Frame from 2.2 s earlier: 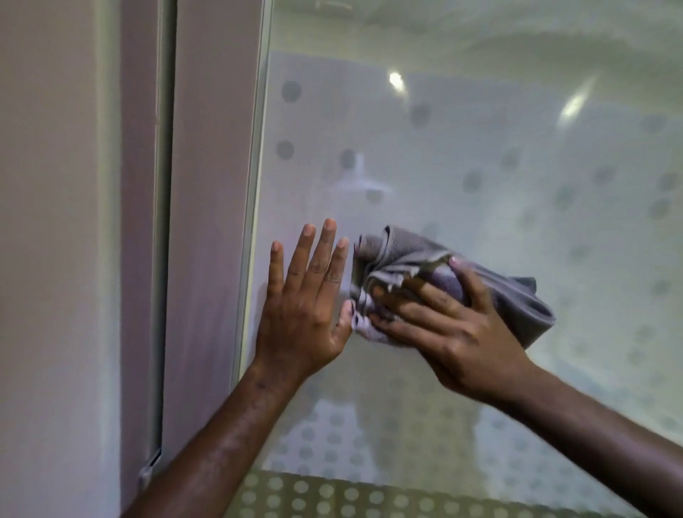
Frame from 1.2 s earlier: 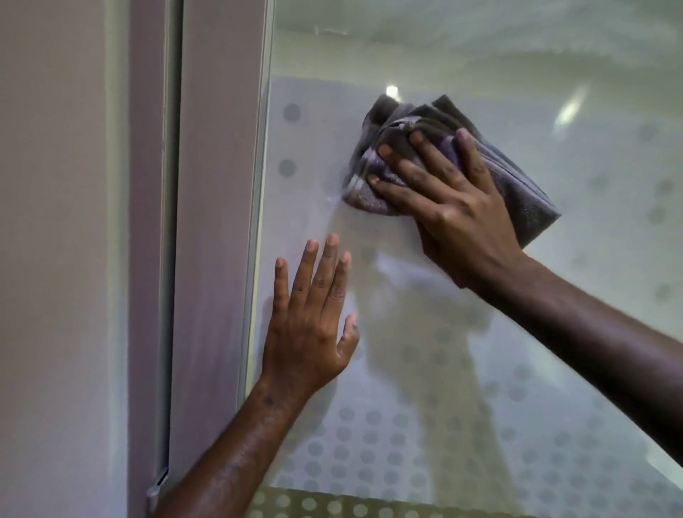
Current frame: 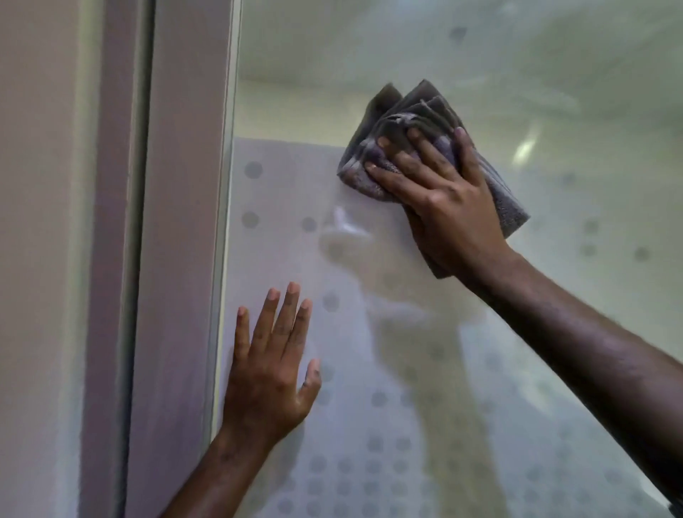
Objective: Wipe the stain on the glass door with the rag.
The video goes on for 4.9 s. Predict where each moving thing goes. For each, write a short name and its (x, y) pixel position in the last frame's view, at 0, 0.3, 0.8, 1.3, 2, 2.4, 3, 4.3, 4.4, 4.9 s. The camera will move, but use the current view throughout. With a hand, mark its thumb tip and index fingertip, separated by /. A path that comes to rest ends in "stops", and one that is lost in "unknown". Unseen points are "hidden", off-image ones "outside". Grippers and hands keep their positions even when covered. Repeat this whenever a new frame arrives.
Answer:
purple-gray rag: (429, 169) (653, 181) (576, 196) (578, 237) (596, 256) (632, 255) (409, 337) (460, 360) (540, 342) (526, 226)
right hand: (408, 184)/(378, 154) (616, 193)/(634, 131) (534, 209)/(532, 148) (553, 267)/(529, 214) (545, 277)/(551, 216) (574, 262)/(600, 209) (409, 364)/(362, 341) (463, 385)/(424, 350) (521, 374)/(504, 323) (479, 258)/(480, 191)

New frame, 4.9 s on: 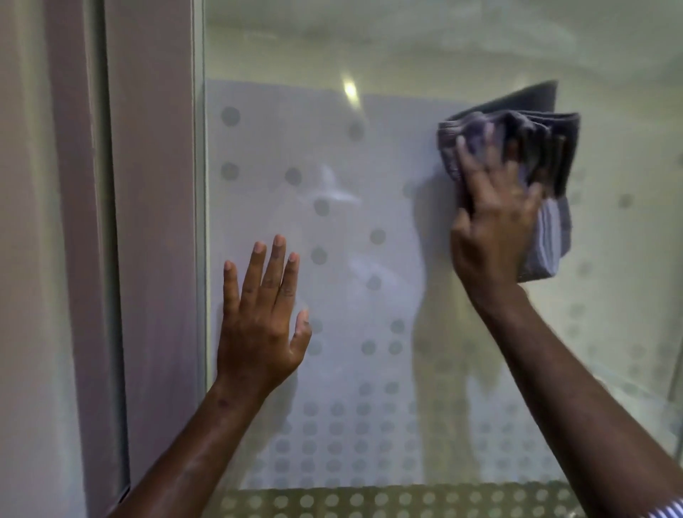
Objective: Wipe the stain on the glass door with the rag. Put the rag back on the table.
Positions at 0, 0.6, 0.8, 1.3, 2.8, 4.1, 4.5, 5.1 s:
purple-gray rag: (512, 171) (387, 246) (359, 171) (408, 295) outside (396, 402) (396, 441) (363, 473)
left hand: (298, 306)/(286, 251) (297, 311)/(288, 252) (298, 308)/(287, 249) (297, 307)/(284, 253) (297, 305)/(284, 253) (303, 332)/(313, 307) (339, 396)/(380, 395) (320, 412)/(333, 415)
right hand: (464, 206)/(467, 136) (370, 264)/(329, 243) (345, 202)/(301, 159) (404, 320)/(360, 296) (654, 305)/(680, 252) (416, 374)/(406, 345) (431, 416)/(380, 376) (399, 481)/(391, 458)

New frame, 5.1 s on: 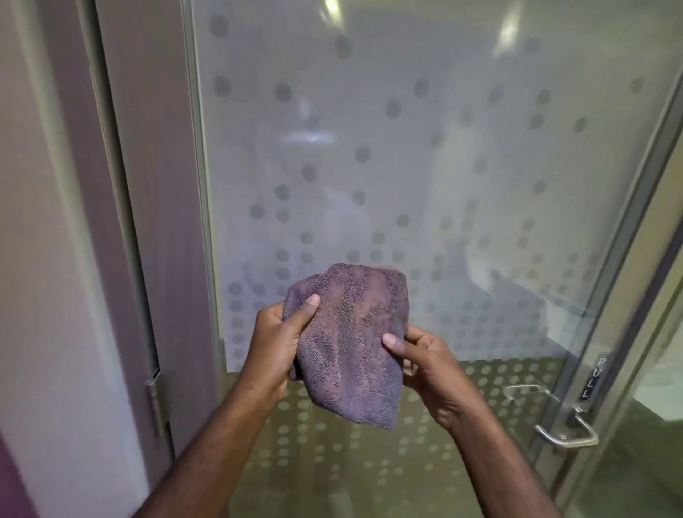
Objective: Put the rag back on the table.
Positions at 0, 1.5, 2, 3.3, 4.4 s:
purple-gray rag: (350, 340) (385, 357) (452, 363) outside outside
left hand: (316, 298)/(326, 300) (293, 284)/(347, 301) (428, 337)/(414, 289) outside outside
right hand: (377, 342)/(371, 333) (443, 325)/(455, 332) (505, 327)/(485, 313) outside outside

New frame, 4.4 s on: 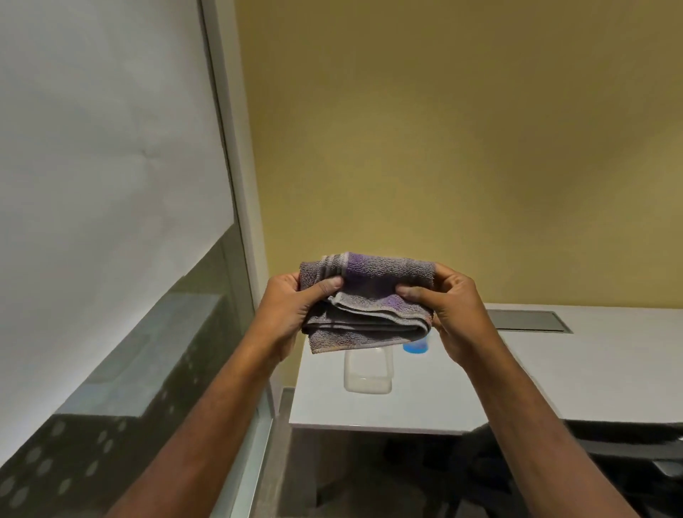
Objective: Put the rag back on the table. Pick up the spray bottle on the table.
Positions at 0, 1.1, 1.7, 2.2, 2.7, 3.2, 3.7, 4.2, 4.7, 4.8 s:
purple-gray rag: (366, 301) (368, 332) (367, 365) (368, 369) (370, 372) (370, 376) (371, 367) stops
clear spray bottle with blue nozzle: (416, 342) (416, 342) (416, 342) (416, 342) (416, 342) (416, 342) (416, 342) (419, 330) stops
left hand: (340, 285)/(339, 280) (354, 323)/(354, 325) (351, 343)/(346, 352) (356, 349)/(343, 349) (360, 352)/(350, 351) (364, 362)/(345, 330) (365, 340)/(345, 328) (415, 320)/(402, 302) (422, 317)/(416, 316) (422, 315)/(416, 316)
right hand: (399, 293)/(400, 271) (384, 318)/(390, 327) (387, 347)/(390, 351) (386, 349)/(390, 350) (388, 355)/(390, 356) (383, 363)/(387, 360) (385, 347)/(396, 331) (440, 281)/(440, 283) (428, 283)/(419, 294) (425, 282)/(417, 296)

